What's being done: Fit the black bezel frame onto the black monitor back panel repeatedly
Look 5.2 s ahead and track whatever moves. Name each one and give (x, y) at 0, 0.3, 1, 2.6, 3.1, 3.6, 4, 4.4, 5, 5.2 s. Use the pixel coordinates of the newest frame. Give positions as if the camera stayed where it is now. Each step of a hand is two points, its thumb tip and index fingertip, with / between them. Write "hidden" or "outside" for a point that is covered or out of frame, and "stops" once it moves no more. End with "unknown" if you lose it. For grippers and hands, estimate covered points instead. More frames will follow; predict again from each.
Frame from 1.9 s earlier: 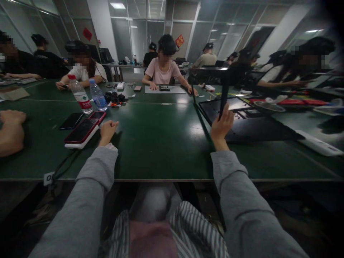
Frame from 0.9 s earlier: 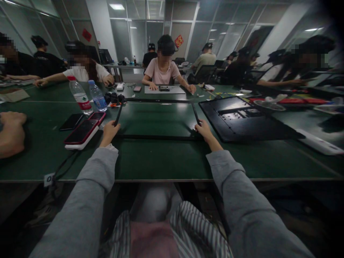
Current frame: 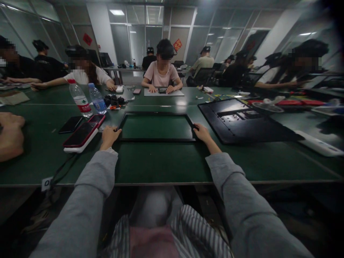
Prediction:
black monitor bezel frame: (156, 126) (156, 126) (159, 125) (157, 92) (164, 101) (158, 114) (158, 115) (157, 119) (156, 120) (160, 123)
black monitor back panel: (242, 120) (242, 120) (242, 120) (210, 114) (158, 120) (157, 121) (157, 121) (157, 121) (156, 122) (160, 124)
left hand: (122, 129)/(119, 130) (123, 128)/(120, 129) (138, 140)/(133, 137) (131, 124)/(126, 125) (134, 128)/(127, 126) (132, 132)/(126, 129) (131, 136)/(126, 133) (133, 137)/(127, 134) (120, 125)/(118, 125) (122, 124)/(120, 128)
right hand: (193, 129)/(192, 124) (194, 129)/(193, 123) (197, 129)/(195, 124) (213, 126)/(229, 119) (209, 115)/(205, 116) (201, 118)/(200, 117) (194, 123)/(198, 114) (193, 126)/(196, 117) (195, 129)/(195, 120) (197, 129)/(198, 121)

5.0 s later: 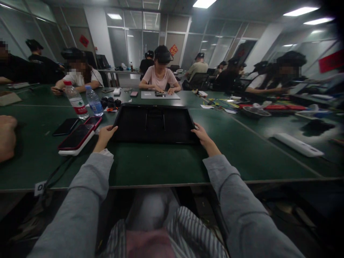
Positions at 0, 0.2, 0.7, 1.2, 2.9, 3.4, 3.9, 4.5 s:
black monitor bezel frame: (154, 123) (158, 125) (157, 125) (157, 127) hidden (188, 102) (163, 105) (157, 116)
black monitor back panel: (154, 124) (158, 126) (157, 126) (157, 128) (233, 122) stops
left hand: (118, 127)/(116, 127) (120, 126)/(118, 130) (121, 127)/(119, 130) (119, 127)/(118, 129) (111, 125)/(119, 128) (117, 127)/(115, 121) (126, 128)/(118, 120) (122, 128)/(115, 121)

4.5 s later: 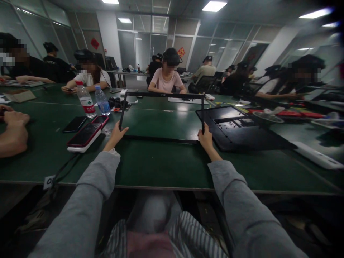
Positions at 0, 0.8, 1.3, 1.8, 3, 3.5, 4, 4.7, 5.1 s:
black monitor bezel frame: (162, 118) (159, 126) (160, 128) (162, 128) (159, 106) (154, 97) (165, 100) (166, 118) (165, 122)
black monitor back panel: (241, 128) (241, 128) (241, 128) (241, 128) hidden (219, 123) (173, 124) (165, 124) (165, 124)
left hand: (127, 128)/(121, 121) (123, 132)/(125, 125) (133, 131)/(130, 126) (140, 142)/(136, 139) (131, 126)/(127, 126) (130, 122)/(125, 124) (132, 126)/(127, 125) (137, 133)/(133, 130) (138, 135)/(134, 133)
right hand: (199, 130)/(203, 123) (198, 135)/(197, 129) (198, 135)/(198, 129) (204, 132)/(204, 122) unknown

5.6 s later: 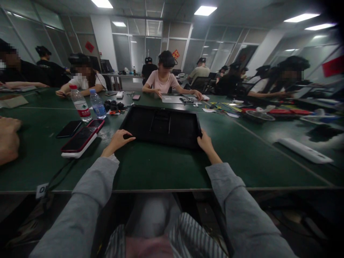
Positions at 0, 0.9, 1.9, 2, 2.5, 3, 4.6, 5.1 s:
black monitor bezel frame: (162, 126) (158, 125) (158, 128) (158, 129) (160, 130) (174, 124) (203, 107) (163, 117)
black monitor back panel: (162, 127) (158, 126) (158, 129) (158, 130) (160, 131) (174, 126) (231, 127) (231, 127)
left hand: (135, 138)/(132, 137) (126, 131)/(122, 126) unknown
right hand: (198, 137)/(200, 128) (195, 132)/(197, 126) (196, 129)/(198, 125) (196, 128)/(198, 124) (195, 129)/(197, 124) (205, 131)/(207, 125) (216, 124)/(229, 113) (206, 123)/(215, 115)

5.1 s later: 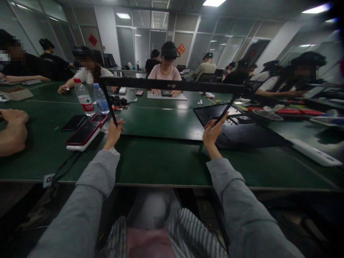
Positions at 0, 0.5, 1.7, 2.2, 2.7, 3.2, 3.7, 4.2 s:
black monitor bezel frame: (167, 113) (160, 115) (160, 129) (160, 126) (163, 114) (166, 111) (164, 118) (161, 121)
black monitor back panel: (236, 126) (236, 126) (236, 126) (237, 125) (227, 120) (176, 119) (161, 123) (161, 123)
right hand: (211, 121)/(220, 112) (198, 127)/(202, 125) (210, 125)/(219, 115) (248, 139)/(272, 144) (231, 138)/(254, 139) (201, 127)/(206, 120) (200, 123)/(200, 121) (197, 129)/(200, 120)

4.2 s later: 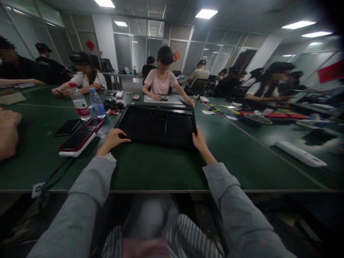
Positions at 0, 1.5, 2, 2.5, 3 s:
left hand: (130, 140)/(125, 137) (122, 131)/(119, 130) (120, 130)/(118, 130) (118, 129)/(116, 134) (118, 129)/(116, 133)

